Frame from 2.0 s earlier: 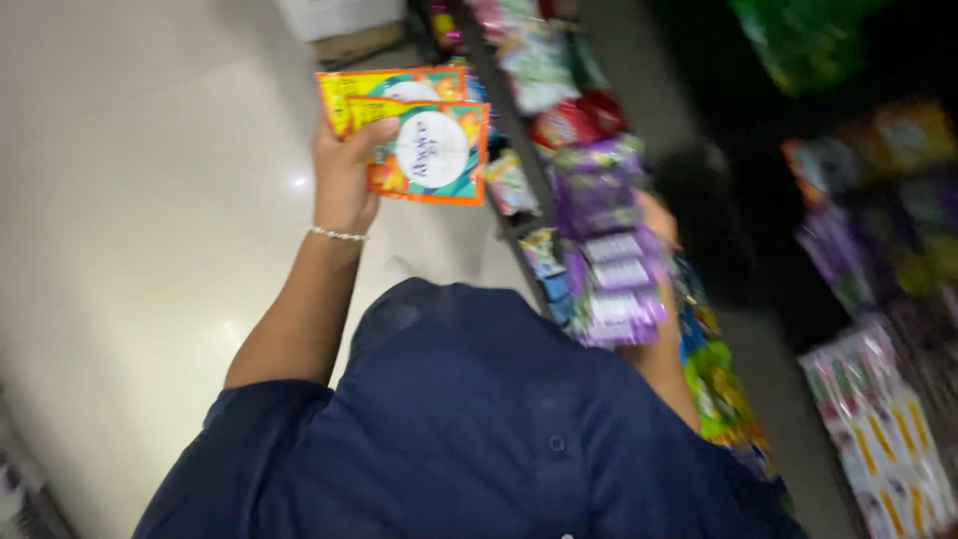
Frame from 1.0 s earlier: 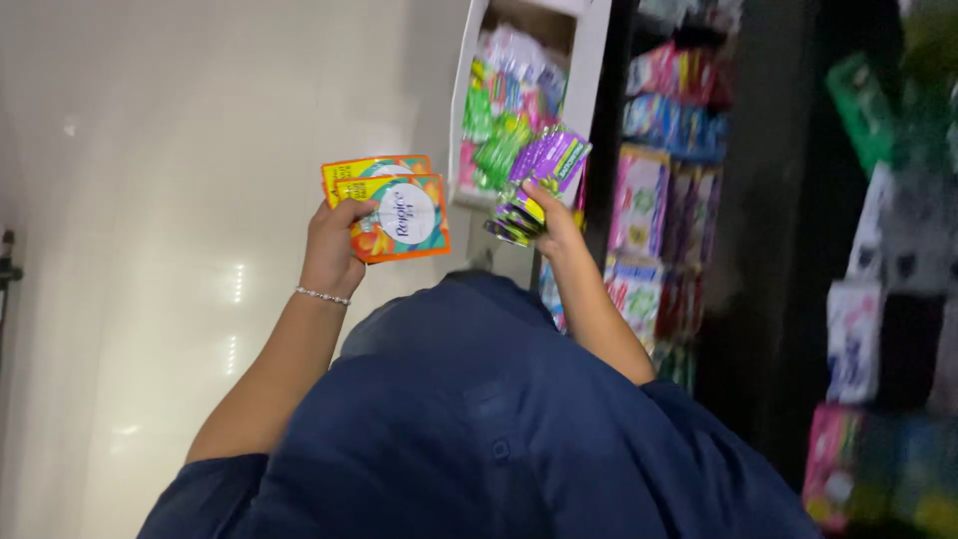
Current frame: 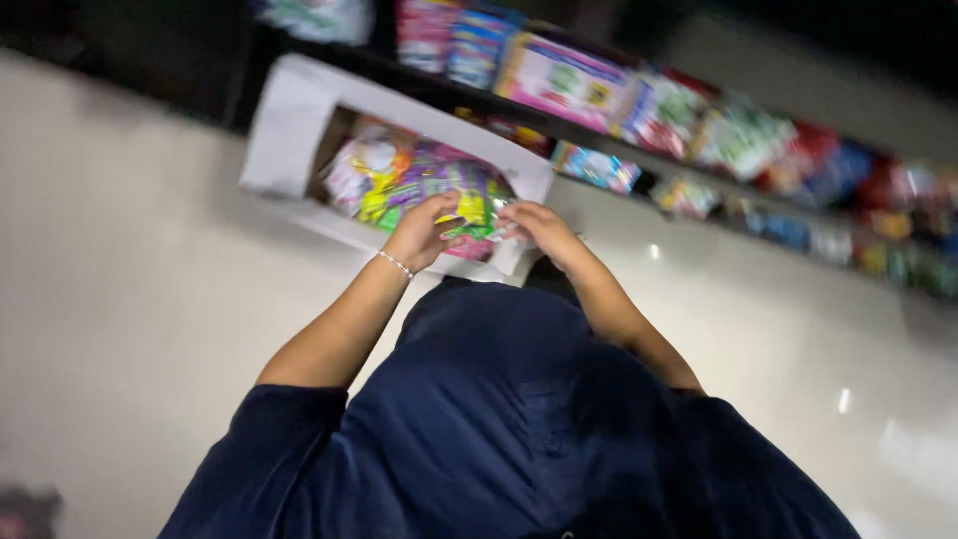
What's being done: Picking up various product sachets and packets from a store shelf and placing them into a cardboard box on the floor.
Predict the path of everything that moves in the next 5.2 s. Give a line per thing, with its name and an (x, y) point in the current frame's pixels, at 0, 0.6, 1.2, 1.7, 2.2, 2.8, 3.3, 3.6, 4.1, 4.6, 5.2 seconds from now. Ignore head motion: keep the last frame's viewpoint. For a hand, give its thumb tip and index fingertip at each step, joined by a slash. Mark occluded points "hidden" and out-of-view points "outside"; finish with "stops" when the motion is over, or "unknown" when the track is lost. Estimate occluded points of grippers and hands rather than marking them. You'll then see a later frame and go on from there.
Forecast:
white and green Cream Silk sachet bunch: outside outside outside outside outside outside outside outside outside outside (872, 533)
left hand: (446, 200)/(454, 195) (770, 304)/(773, 309) outside outside outside outside outside outside outside outside outside
right hand: (516, 211)/(503, 214) (830, 382)/(805, 364) outside outside outside outside outside outside outside outside (891, 525)/outside

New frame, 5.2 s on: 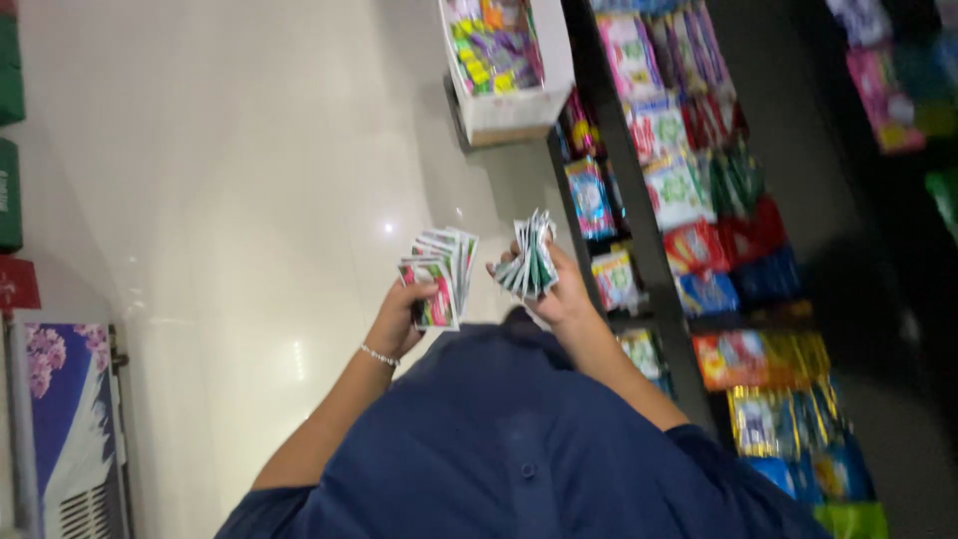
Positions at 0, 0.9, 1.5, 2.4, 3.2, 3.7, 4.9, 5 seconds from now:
pink and green Palmolive sachet bunch: (439, 277) outside outside outside hidden hidden hidden hidden
white and green Cream Silk sachet bunch: (527, 258) outside outside outside hidden hidden hidden hidden
left hand: (434, 286)/(440, 266) outside outside outside (769, 292)/(758, 300) (951, 419)/outside outside outside
right hand: (545, 236)/(531, 241) outside outside (639, 60)/(637, 52) (697, 427)/(698, 413) (915, 488)/(907, 472) outside outside

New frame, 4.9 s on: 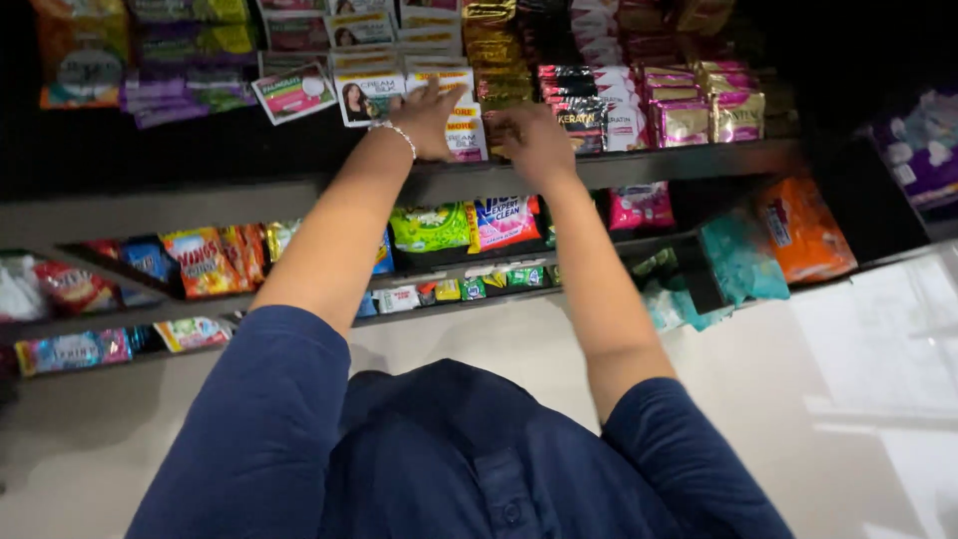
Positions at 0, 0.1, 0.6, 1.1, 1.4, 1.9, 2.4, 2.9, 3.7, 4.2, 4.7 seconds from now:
white and pink Cream Silk sachet bunch: (454, 117) (454, 117) (471, 134) (519, 121) (536, 118) (610, 128) (599, 196) (622, 213) (542, 288) (288, 464) outside
gold sachet bunch: (506, 97) (506, 97) (506, 97) (506, 97) (506, 97) (506, 97) (506, 97) (523, 142) (392, 195) outside outside
left hand: (458, 168)/(465, 84) (455, 163)/(463, 74) (464, 160)/(463, 99) (510, 139)/(508, 74) (495, 116)/(513, 44) (430, 128)/(425, 93) (564, 139)/(570, 126) (518, 177)/(508, 73) (384, 220)/(371, 166) outside outside
right hand: (510, 141)/(503, 120) (507, 140)/(500, 127) (512, 148)/(509, 138) (510, 161)/(529, 90) (532, 132)/(537, 116) (601, 141)/(597, 117) (591, 205)/(596, 173) (614, 218)/(622, 197) (547, 282)/(534, 256) (334, 411)/(315, 394) outside

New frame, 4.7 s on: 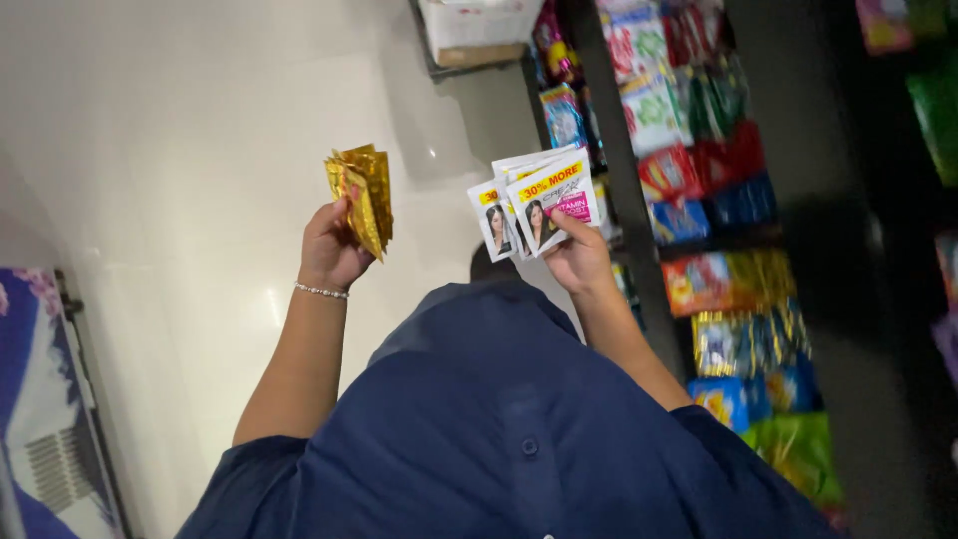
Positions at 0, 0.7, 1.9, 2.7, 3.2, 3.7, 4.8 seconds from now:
white and pink Cream Silk sachet bunch: (539, 202) outside hidden hidden hidden hidden hidden
gold sachet bunch: (362, 198) (324, 4) outside stops
left hand: (342, 198)/(361, 184) (297, 23)/(322, 18) (503, 84)/(514, 85) (476, 441)/(479, 452) outside outside outside
right hand: (557, 212)/(548, 189) outside (540, 78)/(538, 74) (432, 502)/(443, 482) outside outside outside

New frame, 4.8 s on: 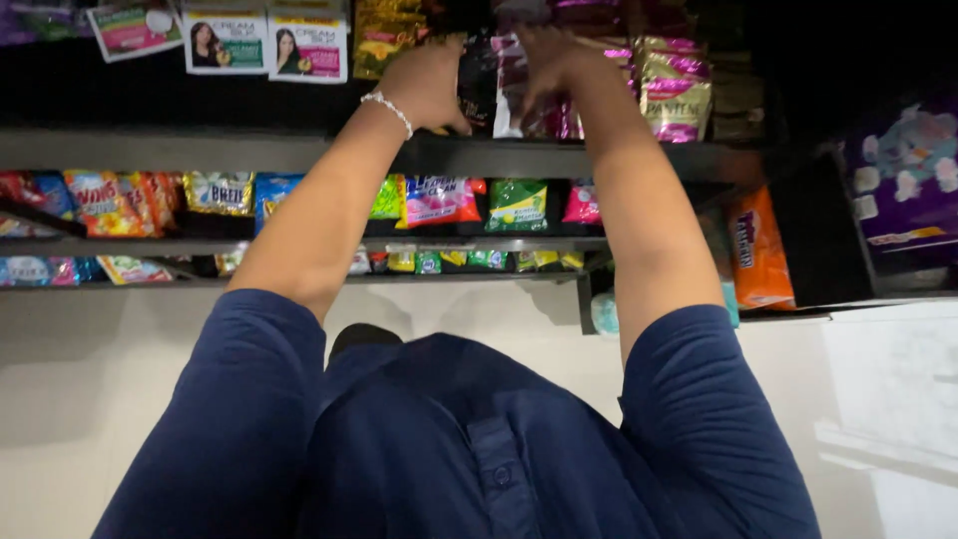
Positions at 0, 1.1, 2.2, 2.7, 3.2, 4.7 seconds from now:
black Keratin sachet bunch: (472, 82) (366, 83) outside outside outside outside
white and pink Keratin sachet bunch: (516, 82) (534, 86) outside outside outside outside
left hand: (461, 135)/(455, 55) (370, 68)/(364, 46) outside outside outside outside
right hand: (527, 116)/(517, 23) (544, 52)/(553, 20) outside outside outside outside

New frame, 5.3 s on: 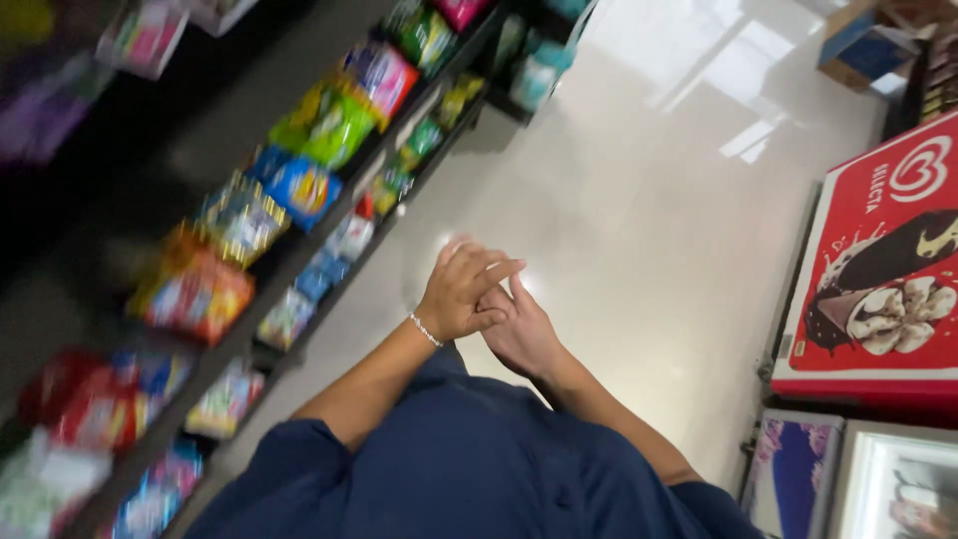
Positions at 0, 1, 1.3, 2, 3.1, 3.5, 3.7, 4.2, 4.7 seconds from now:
pink-edged Pantene sachet bunch: hidden outside outside outside outside (344, 135) (396, 219) (515, 481) outside
gold and pink Pantene sachet bunch: hidden outside outside outside outside (372, 8) (387, 157) (423, 409) outside
left hand: (511, 314)/(518, 263) outside outside outside outside (356, 136)/(333, 111) (406, 227)/(390, 202) (537, 501)/(501, 475) outside
right hand: (516, 270)/(473, 271) outside outside outside outside outside (403, 134)/(382, 160) (415, 395)/(428, 423) outside

